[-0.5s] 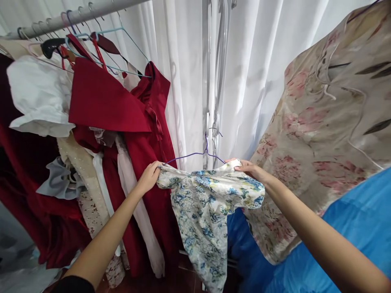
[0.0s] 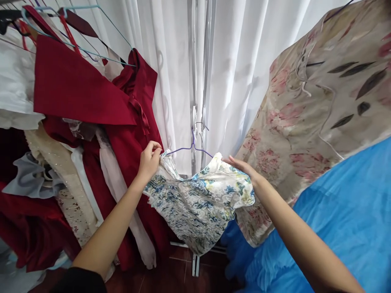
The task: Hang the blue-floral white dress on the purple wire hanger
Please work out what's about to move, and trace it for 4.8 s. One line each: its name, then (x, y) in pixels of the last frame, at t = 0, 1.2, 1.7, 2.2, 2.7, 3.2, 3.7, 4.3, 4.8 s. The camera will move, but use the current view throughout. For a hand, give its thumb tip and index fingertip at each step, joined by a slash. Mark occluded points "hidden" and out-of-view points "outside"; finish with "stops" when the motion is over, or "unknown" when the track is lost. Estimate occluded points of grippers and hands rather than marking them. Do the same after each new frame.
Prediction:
blue-floral white dress: (197, 205) (157, 253) (182, 237) (191, 218) (191, 205) (187, 207) (192, 208) (193, 199) (188, 197)
purple wire hanger: (192, 155) (188, 202) (203, 186) (193, 163) (192, 153) stops
left hand: (161, 150)/(162, 150) (217, 178)/(217, 196) (198, 187)/(200, 192) (169, 218)/(169, 211) (179, 231)/(180, 226) (178, 231)/(182, 229) (192, 227)/(191, 224) (200, 230)/(201, 231) (193, 242)/(194, 240)
right hand: (227, 160)/(220, 165) (225, 220)/(215, 226) (259, 207)/(247, 203) (243, 187)/(238, 183) (197, 214)/(200, 226) (193, 210)/(194, 219) (195, 224)/(198, 235) (199, 161)/(201, 171) (198, 185)/(198, 179)

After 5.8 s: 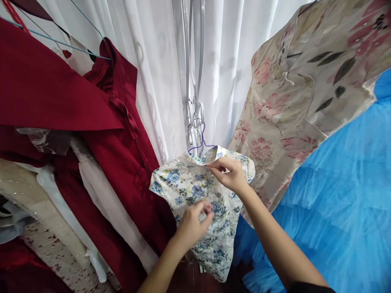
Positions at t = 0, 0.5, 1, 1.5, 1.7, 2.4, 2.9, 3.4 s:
blue-floral white dress: (208, 203) (193, 200) (208, 215) (226, 248) (231, 248) (211, 212) (199, 199) (191, 202)
purple wire hanger: (203, 147) (203, 147) (203, 147) (203, 147) (203, 147) (203, 147) (203, 147) (192, 156)
left hand: (210, 213)/(214, 210) (183, 147)/(186, 152) (156, 186)/(157, 187) (235, 215)/(237, 219) (238, 225)/(238, 215) (191, 202)/(195, 202) (143, 182)/(151, 178) (165, 153)/(164, 153)
right hand: (209, 167)/(208, 170) (197, 186)/(199, 193) (209, 217)/(214, 222) (221, 238)/(215, 232) (225, 233)/(217, 234) (222, 159)/(215, 151) (227, 159)/(217, 152) (232, 171)/(229, 173)

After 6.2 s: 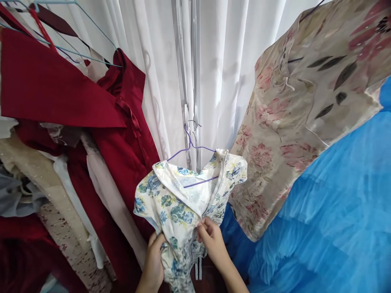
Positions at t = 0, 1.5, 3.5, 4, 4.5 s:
blue-floral white dress: (186, 216) (174, 212) hidden (232, 239) (169, 204)
left hand: (166, 230)/(165, 227) (183, 161)/(188, 163) unknown
right hand: (197, 221)/(198, 230) (188, 164)/(190, 174) unknown

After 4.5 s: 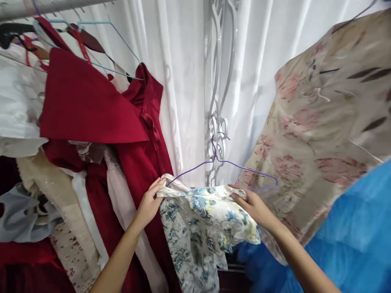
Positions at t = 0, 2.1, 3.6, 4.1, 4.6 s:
blue-floral white dress: (202, 228) (224, 236) hidden hidden (212, 236)
purple wire hanger: (217, 173) (217, 167) hidden hidden (228, 175)
left hand: (166, 193)/(170, 184) (174, 184)/(177, 191) unknown
right hand: (234, 198)/(228, 189) (287, 190)/(266, 193) unknown

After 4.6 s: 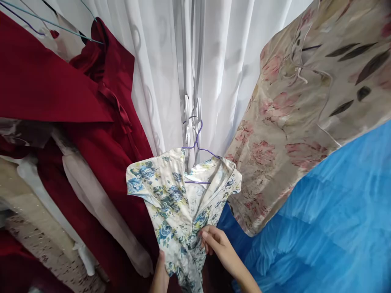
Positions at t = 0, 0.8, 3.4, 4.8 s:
blue-floral white dress: (182, 220) (199, 215) (238, 269) (193, 211)
left hand: (169, 249)/(174, 242) (209, 242)/(206, 230) (189, 266)/(187, 269) unknown
right hand: (203, 230)/(201, 239) (208, 243)/(209, 251) (257, 256)/(271, 258) (242, 177)/(241, 183)

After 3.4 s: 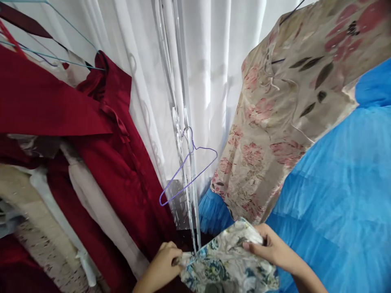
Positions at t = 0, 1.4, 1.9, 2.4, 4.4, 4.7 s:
blue-floral white dress: (229, 265) (186, 211) (186, 211) (186, 210) hidden (179, 222)
purple wire hanger: (191, 167) (191, 167) (190, 161) (189, 155) hidden (181, 167)
right hand: (243, 249)/(257, 252) (230, 176)/(231, 182) unknown

